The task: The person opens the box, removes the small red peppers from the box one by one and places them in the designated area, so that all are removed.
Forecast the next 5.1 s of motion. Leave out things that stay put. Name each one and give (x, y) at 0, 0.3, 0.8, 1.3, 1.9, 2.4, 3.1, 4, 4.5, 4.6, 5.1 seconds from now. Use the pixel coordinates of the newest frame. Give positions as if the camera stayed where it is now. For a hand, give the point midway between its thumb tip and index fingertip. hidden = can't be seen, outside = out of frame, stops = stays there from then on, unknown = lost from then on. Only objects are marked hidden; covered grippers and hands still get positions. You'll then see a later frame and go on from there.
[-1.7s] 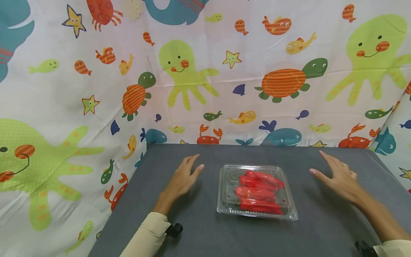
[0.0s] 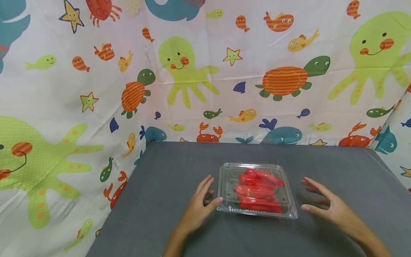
left hand: (219, 186) (221, 187) (225, 193) (226, 194) (226, 193) (226, 193) (226, 193) (227, 194) (226, 196) stops
right hand: (301, 188) (298, 191) (292, 197) (290, 198) (290, 199) (289, 201) (290, 203) stops

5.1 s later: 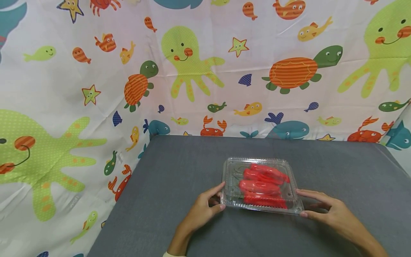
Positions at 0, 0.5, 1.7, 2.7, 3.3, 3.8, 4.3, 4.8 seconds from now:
clear plastic clamshell box: (261, 185) (261, 185) (260, 184) (260, 181) (258, 176) stops
right hand: (297, 199) (298, 199) (297, 192) (294, 172) (290, 159) (288, 155) (286, 156) (286, 159)

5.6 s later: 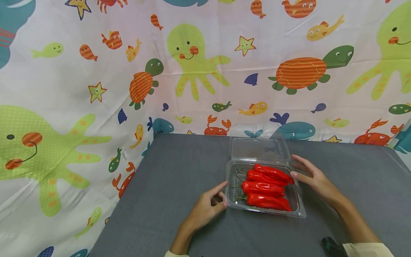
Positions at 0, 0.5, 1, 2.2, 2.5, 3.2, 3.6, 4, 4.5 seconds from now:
left hand: (230, 191) (229, 187) (229, 178) stops
right hand: (292, 163) (295, 166) (298, 168) (286, 177) (282, 179) (274, 187) (273, 190) (270, 193) (270, 195)

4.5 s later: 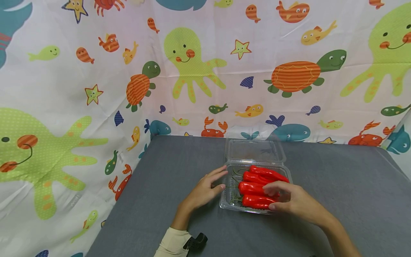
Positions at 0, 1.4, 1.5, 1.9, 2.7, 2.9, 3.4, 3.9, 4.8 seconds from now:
small red pepper: (261, 202) (264, 194) (265, 188) (271, 180) (286, 166) (290, 162) (300, 159) (305, 162) (303, 168)
right hand: (266, 196) (272, 190) (274, 187) (280, 180) (293, 170) (299, 167) (307, 166) (308, 168) (308, 173)

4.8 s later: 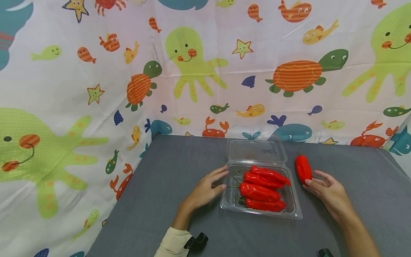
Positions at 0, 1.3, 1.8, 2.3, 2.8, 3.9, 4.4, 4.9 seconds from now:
right hand: (309, 174) (312, 171) (301, 167) (291, 169) (279, 176) (268, 185) (267, 187) (266, 189)

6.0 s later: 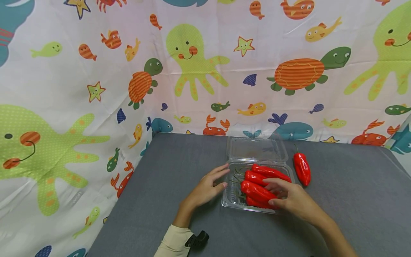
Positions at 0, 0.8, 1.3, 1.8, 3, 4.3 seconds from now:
small red pepper: (259, 193) (260, 186) (266, 178) (275, 169) (307, 161) (319, 169)
right hand: (265, 191) (267, 186) (275, 179) (283, 174) (312, 164) (323, 173)

